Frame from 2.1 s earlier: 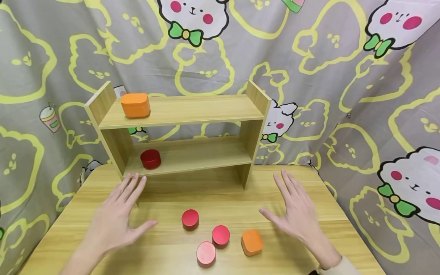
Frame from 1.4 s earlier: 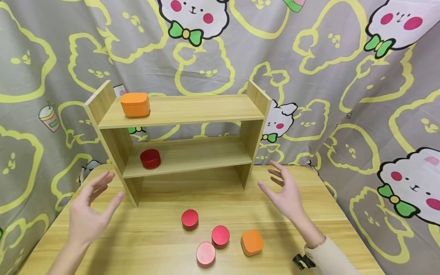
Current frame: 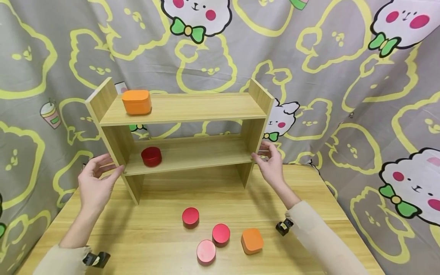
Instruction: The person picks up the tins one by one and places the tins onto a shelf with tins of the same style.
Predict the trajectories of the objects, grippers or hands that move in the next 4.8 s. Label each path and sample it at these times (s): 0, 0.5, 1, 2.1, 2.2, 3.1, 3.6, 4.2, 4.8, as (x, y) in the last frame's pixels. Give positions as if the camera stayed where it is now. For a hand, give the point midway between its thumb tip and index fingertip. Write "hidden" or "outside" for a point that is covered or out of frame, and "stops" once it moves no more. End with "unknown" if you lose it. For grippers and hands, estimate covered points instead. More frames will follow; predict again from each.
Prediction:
wooden two-tier shelf: (188, 144) (189, 143) (190, 144) (200, 144) (201, 144) (213, 144) (216, 144) stops
left hand: (115, 162) (116, 162) (117, 161) (128, 158) (129, 157) (143, 155) (147, 154) stops
right hand: (257, 149) (257, 148) (257, 148) (268, 153) (270, 154) (282, 158) (284, 158) (285, 158) (287, 165)

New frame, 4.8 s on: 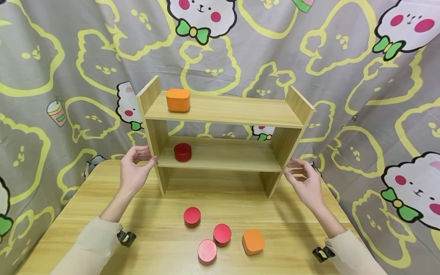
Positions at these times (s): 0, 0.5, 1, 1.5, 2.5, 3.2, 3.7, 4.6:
orange square tin: (253, 242) (253, 242) (253, 242) (253, 242) (253, 242) (253, 242) (250, 238) (240, 212)
right hand: (289, 167) (278, 191) (266, 214) (261, 230) (255, 245) (253, 246) (250, 242) (240, 217)

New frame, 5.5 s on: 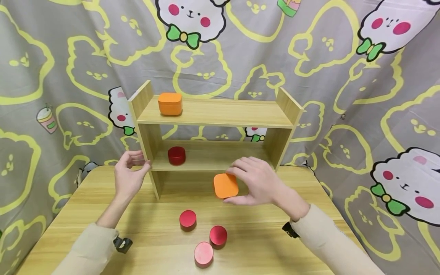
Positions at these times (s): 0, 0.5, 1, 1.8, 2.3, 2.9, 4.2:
orange square tin: (225, 186) (220, 170) (215, 153) (208, 124) (201, 115) (198, 113) (199, 105)
right hand: (226, 189) (219, 172) (215, 156) (208, 126) (201, 117) (198, 112) (198, 102)

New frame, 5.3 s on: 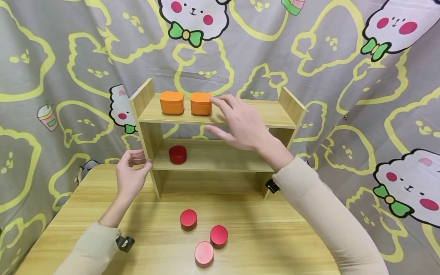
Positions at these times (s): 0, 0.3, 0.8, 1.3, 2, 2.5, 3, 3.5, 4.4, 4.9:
right hand: (207, 113) (214, 126) (221, 155) (221, 190) (217, 225) (219, 236) (219, 239) (218, 240) (219, 241) (221, 234)

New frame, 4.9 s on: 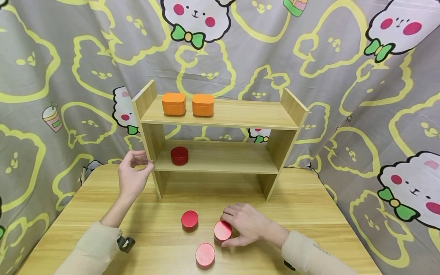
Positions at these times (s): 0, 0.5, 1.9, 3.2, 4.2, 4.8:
red round tin: (223, 231) (220, 220) (212, 184) (204, 162) (202, 159) (201, 157)
right hand: (222, 236) (220, 225) (212, 189) (204, 165) (201, 162) (200, 158)

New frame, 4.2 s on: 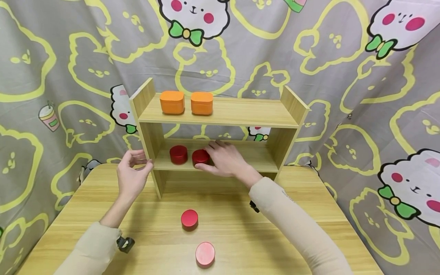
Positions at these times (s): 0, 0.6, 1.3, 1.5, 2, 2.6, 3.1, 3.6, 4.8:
right hand: (201, 161) (199, 157) (200, 157) (200, 156) (201, 155) (211, 164) (216, 181) (213, 211) (205, 256)

